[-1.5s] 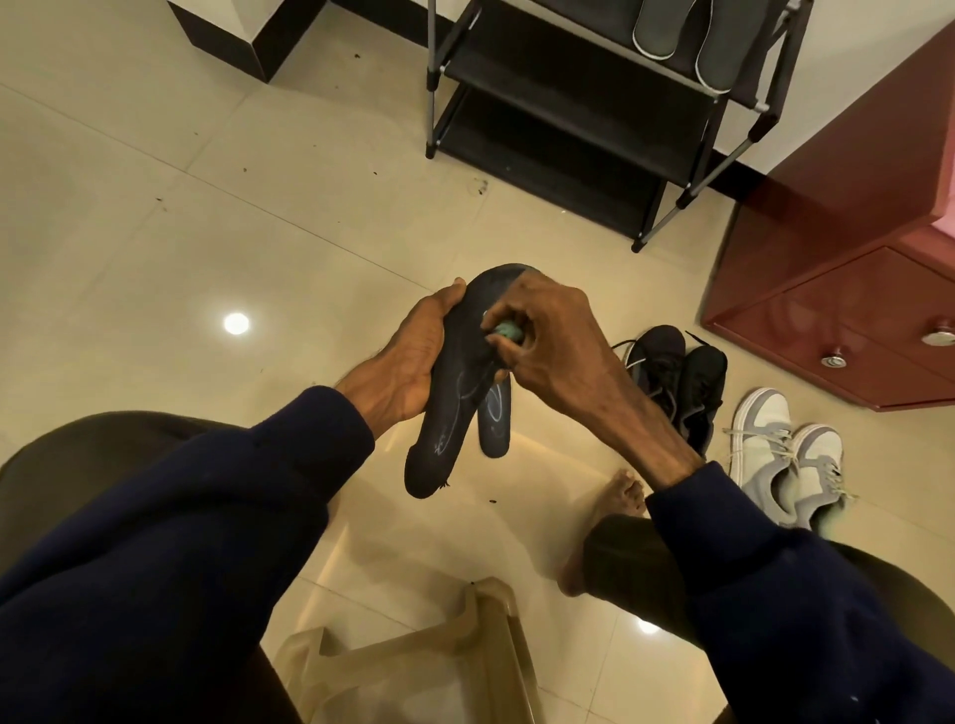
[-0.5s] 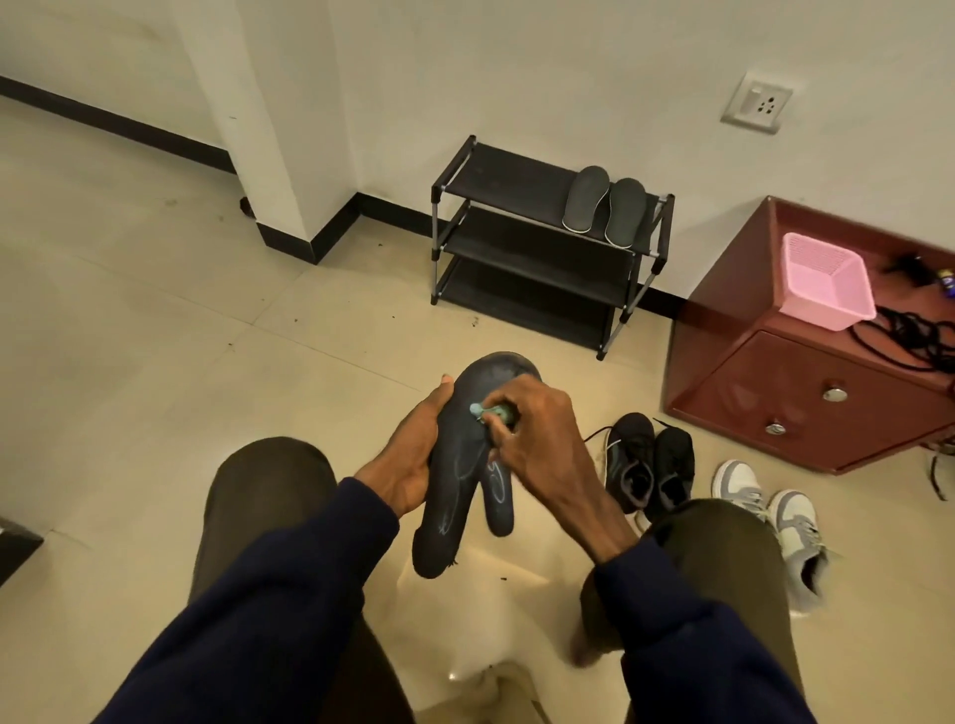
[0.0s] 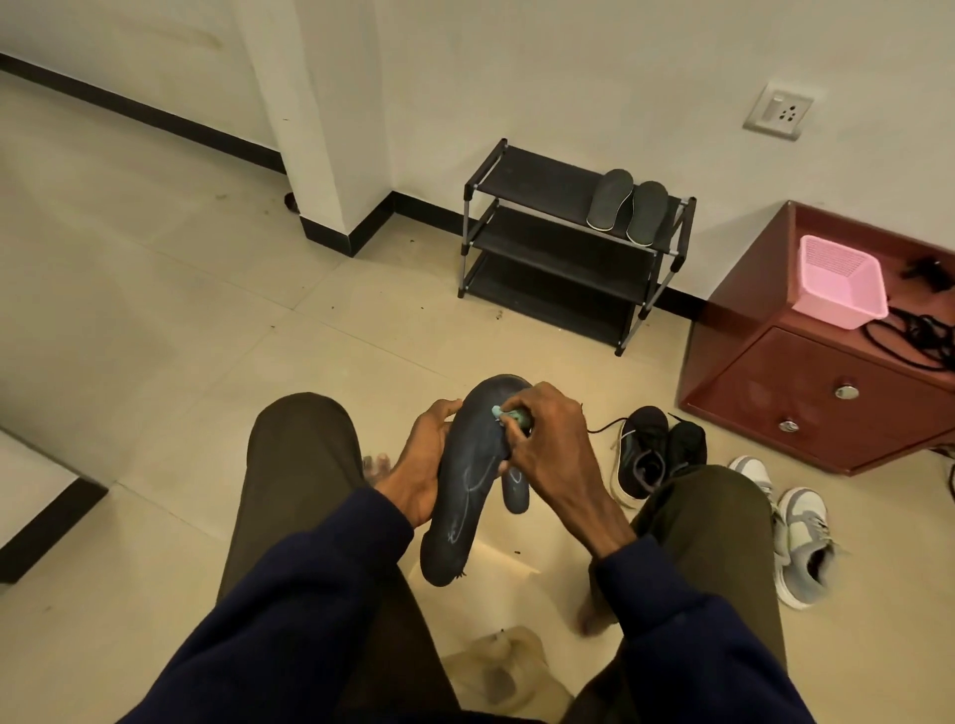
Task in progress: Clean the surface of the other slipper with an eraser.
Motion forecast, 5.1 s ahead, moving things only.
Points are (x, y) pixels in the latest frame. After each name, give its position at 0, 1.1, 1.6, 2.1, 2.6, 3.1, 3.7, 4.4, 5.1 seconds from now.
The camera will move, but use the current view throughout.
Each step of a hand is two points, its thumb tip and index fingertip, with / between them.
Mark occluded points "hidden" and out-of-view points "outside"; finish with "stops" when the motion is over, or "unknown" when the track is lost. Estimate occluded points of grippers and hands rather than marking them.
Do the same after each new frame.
dark insole with torn edge: (470, 473) (458, 474) (468, 468) (479, 475) (475, 478) (475, 487) (474, 477) (480, 448) (477, 450)
dark insole with white logo: (515, 490) (498, 500) (504, 496) (513, 497) (511, 502) (517, 503) (514, 504) (515, 488) (512, 501)
small teal eraser: (509, 415) (483, 446) (502, 437) (518, 434) (488, 444) (538, 412) (490, 454) (511, 440) (497, 457)
left hand: (468, 404)/(498, 426) (459, 417)/(493, 442) (456, 410)/(493, 434) (475, 415)/(507, 438) (478, 421)/(509, 439) (482, 429)/(513, 450) (467, 413)/(508, 439) (464, 414)/(494, 424) (466, 416)/(495, 424)
right hand: (497, 426)/(497, 415) (483, 451)/(483, 451) (502, 450)/(502, 442) (510, 438)/(507, 428) (489, 445)/(489, 435) (531, 413)/(531, 406) (485, 457)/(484, 450) (500, 450)/(500, 443) (490, 459)/(492, 456)

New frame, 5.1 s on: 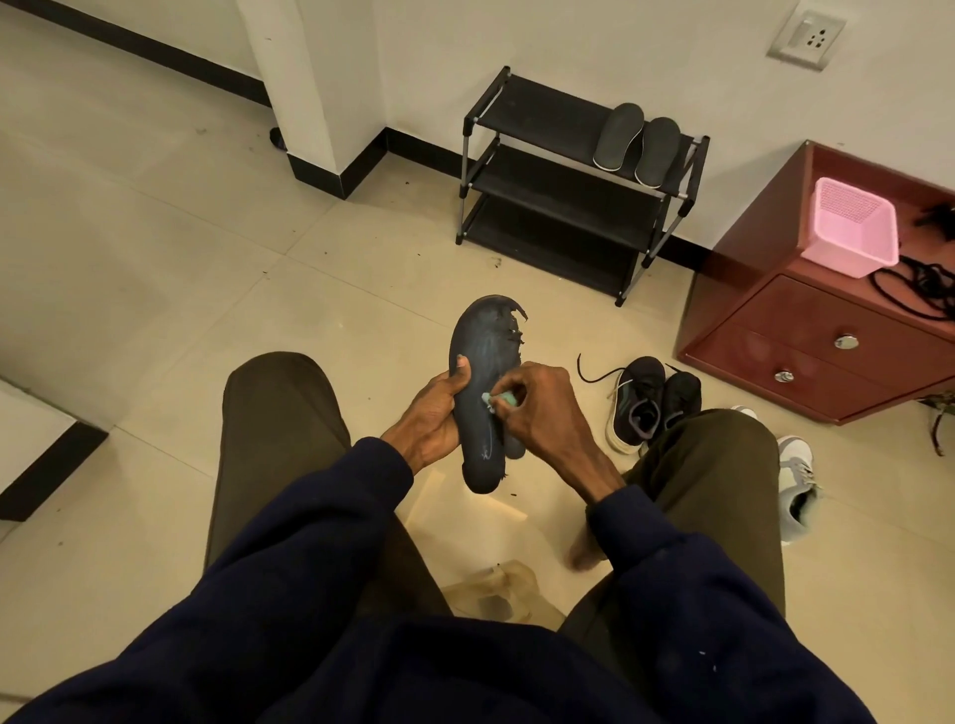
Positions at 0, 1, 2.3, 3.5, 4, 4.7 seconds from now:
dark insole with torn edge: (479, 393) (494, 390) stops
small teal eraser: (500, 399) (516, 378) (505, 384) hidden (519, 383) (489, 413)
left hand: (469, 358)/(497, 368) (485, 373)/(498, 369) (482, 375)/(496, 370) (482, 374)/(497, 368) (485, 377)/(501, 372) (486, 383)/(502, 377)
right hand: (493, 400)/(494, 398) (509, 388)/(517, 369) (516, 389)/(514, 384) (507, 398)/(506, 387) (529, 387)/(515, 380) (501, 405)/(490, 403)

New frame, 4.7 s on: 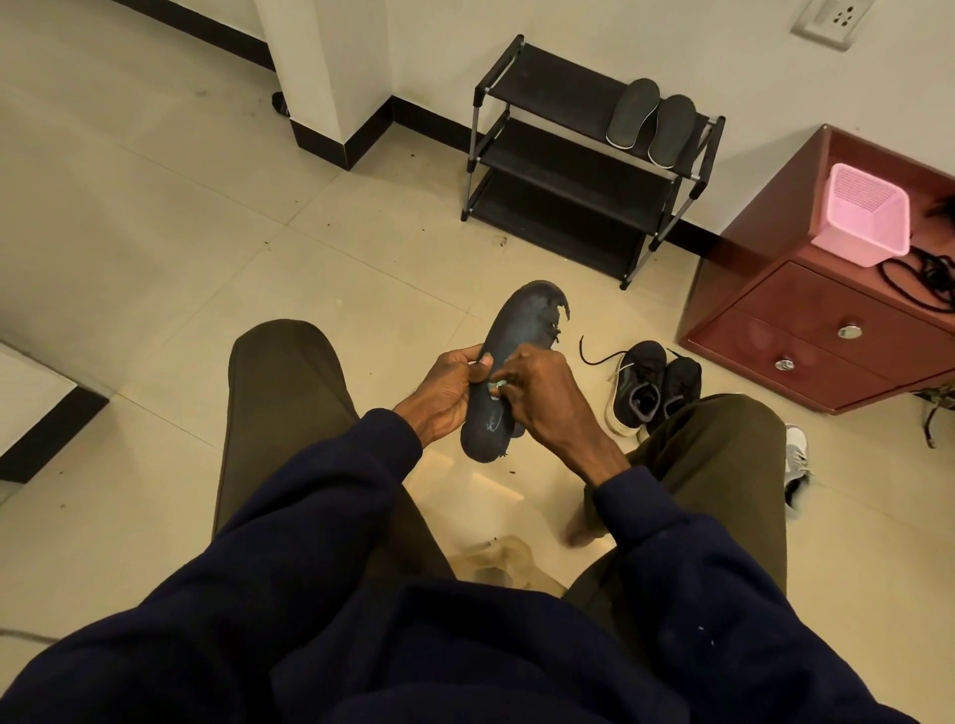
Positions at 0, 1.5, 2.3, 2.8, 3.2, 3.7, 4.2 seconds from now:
small teal eraser: (495, 388) (519, 357) (518, 367) (534, 359) (535, 358) (532, 362) (511, 378)
right hand: (507, 381)/(496, 378) (519, 355)/(520, 350) (515, 367)/(518, 363) (528, 357)/(531, 358) (528, 356)/(530, 360) (526, 360)/(530, 364) (501, 381)/(506, 385)

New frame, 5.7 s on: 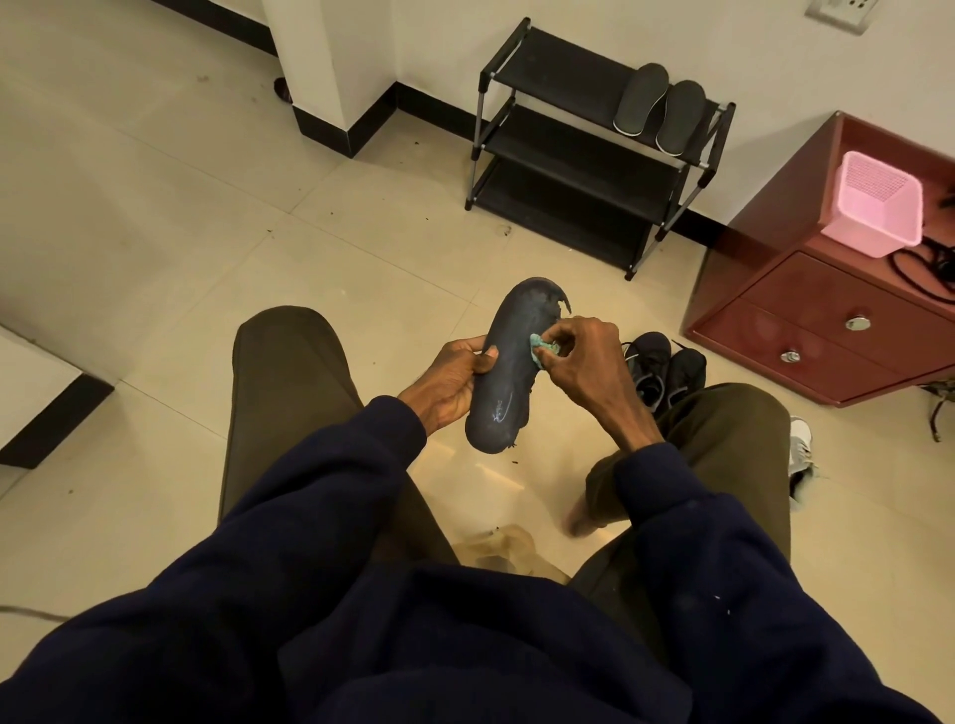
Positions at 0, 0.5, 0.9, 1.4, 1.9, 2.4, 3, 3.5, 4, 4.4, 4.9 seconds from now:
dark insole with torn edge: (510, 364) (507, 361) (513, 369) (517, 385) (516, 383) (516, 380) (509, 362) (507, 361) (507, 357) (518, 356) (505, 349)
small teal eraser: (540, 348) (523, 356) (528, 351) (531, 352) (525, 358) (540, 343) (503, 377) (507, 380) (515, 363) (538, 339) (488, 396)
left hand: (501, 353)/(515, 347) (498, 346)/(513, 341) (510, 377)/(523, 345) (519, 396)/(537, 346) (516, 392)/(532, 346) (512, 379)/(530, 350) (500, 349)/(519, 347) (497, 345)/(515, 345) (499, 345)/(517, 345) (506, 340)/(538, 349) (494, 335)/(524, 355)
right hand: (537, 346)/(541, 346) (513, 363)/(518, 358) (519, 353)/(521, 348) (527, 350)/(531, 347) (528, 350)/(532, 348) (536, 340)/(540, 342) (500, 373)/(504, 372) (508, 367)/(516, 371) (508, 358)/(515, 363) (536, 337)/(539, 341) (484, 386)/(491, 389)

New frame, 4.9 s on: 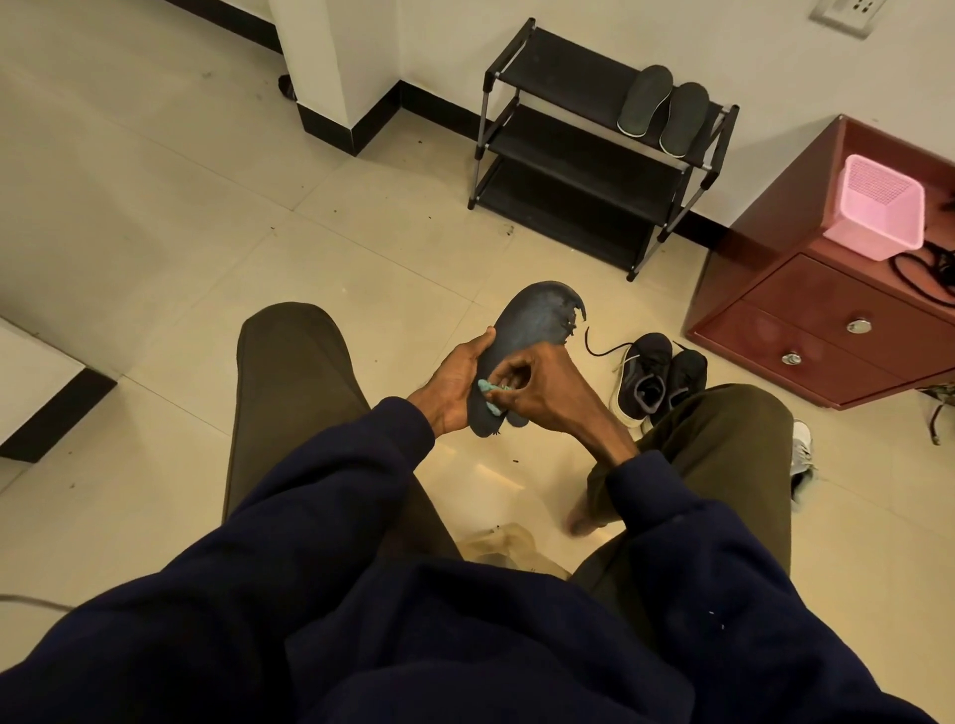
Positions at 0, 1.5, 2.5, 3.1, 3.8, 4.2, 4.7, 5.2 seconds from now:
small teal eraser: (491, 394) (529, 343) (500, 365) (490, 376) (530, 343) (530, 342) (497, 376) (499, 374)
right hand: (487, 384)/(494, 387) (524, 342)/(533, 349) (494, 364)/(503, 373) (485, 379)/(495, 384) (523, 344)/(533, 358) (527, 342)/(536, 349) (488, 373)/(503, 382) (499, 365)/(507, 366)

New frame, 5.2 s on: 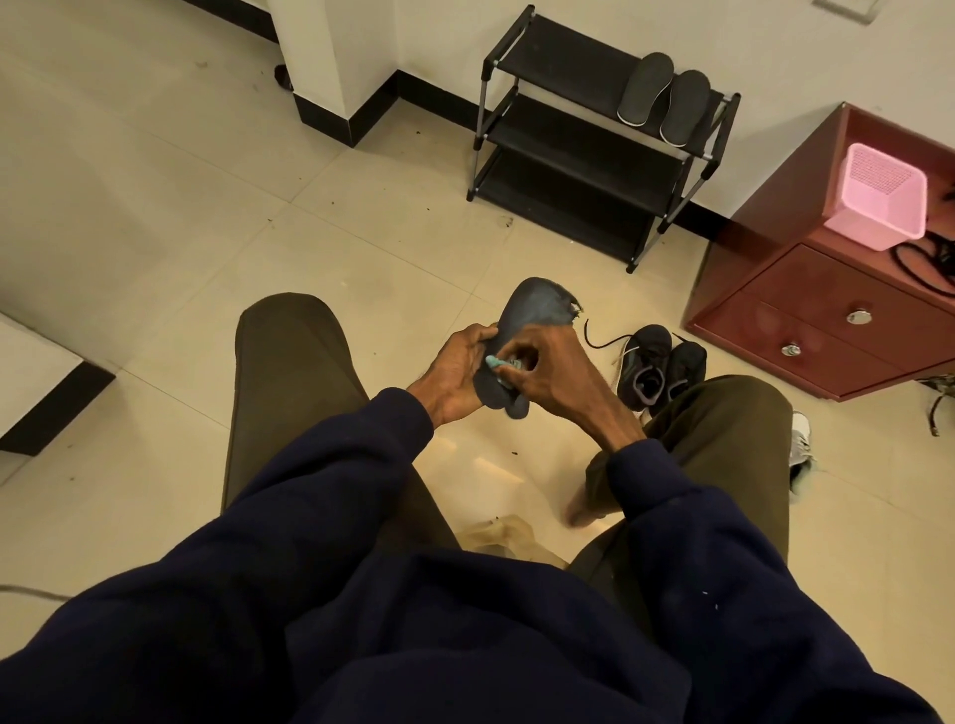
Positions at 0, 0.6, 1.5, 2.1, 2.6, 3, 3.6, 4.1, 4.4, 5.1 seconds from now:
dark insole with torn edge: (510, 339) (503, 358) (507, 369) (509, 363) (510, 363) (505, 368) (493, 347) (494, 344) (495, 349) (484, 343)
dark insole with white logo: (516, 408) (520, 405) (522, 407) (520, 407) (521, 407) (525, 405) (524, 394) (523, 386) (522, 387) (518, 400)
small teal eraser: (497, 364) (509, 361) (533, 333) (586, 316) (580, 306) (522, 345) (484, 393) (528, 336) (508, 343) (491, 363)
left hand: (500, 338)/(518, 341) (498, 328)/(524, 351) (512, 333)/(537, 355) (507, 330)/(536, 353) (513, 331)/(537, 351) (507, 329)/(535, 355) (476, 315)/(508, 336) (481, 328)/(494, 330) (496, 327)/(507, 332) (465, 301)/(522, 328)
right hand: (497, 355)/(505, 356) (509, 352)/(517, 354) (527, 332)/(532, 333) (581, 314)/(583, 316) (573, 305)/(579, 299) (524, 341)/(529, 341) (479, 381)/(490, 389) (527, 337)/(532, 336) (511, 344)/(512, 339) (485, 364)/(489, 356)

